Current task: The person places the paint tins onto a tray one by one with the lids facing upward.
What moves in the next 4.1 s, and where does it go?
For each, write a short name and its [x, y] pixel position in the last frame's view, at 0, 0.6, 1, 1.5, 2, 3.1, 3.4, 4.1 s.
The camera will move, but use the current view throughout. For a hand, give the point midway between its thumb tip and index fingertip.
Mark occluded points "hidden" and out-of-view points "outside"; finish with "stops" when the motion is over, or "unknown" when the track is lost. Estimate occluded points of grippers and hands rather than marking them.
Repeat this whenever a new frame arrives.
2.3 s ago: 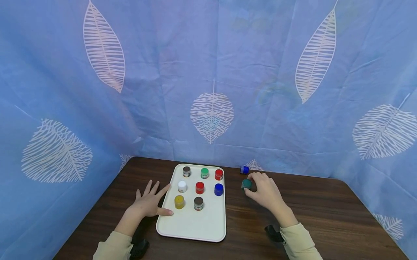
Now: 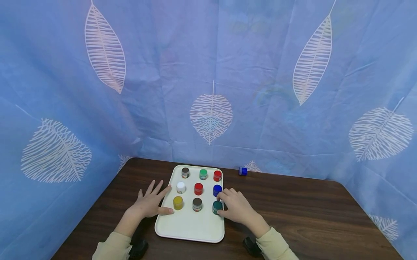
right hand: [222, 207] [229, 200] [236, 188] [240, 174] [243, 171] [246, 175] [245, 177] [246, 179]

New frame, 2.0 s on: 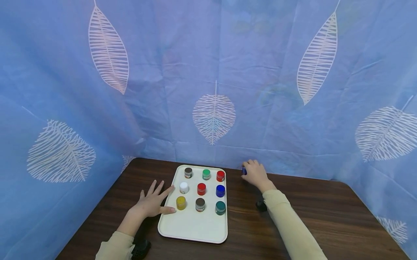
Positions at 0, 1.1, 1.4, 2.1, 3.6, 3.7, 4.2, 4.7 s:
blue paint tin: [244, 171] [245, 174] [245, 176] [245, 179] [232, 202] [228, 204] [212, 213] [200, 217]
right hand: [247, 171] [249, 175] [249, 177] [249, 180] [235, 202] [231, 204] [215, 212] [203, 217]

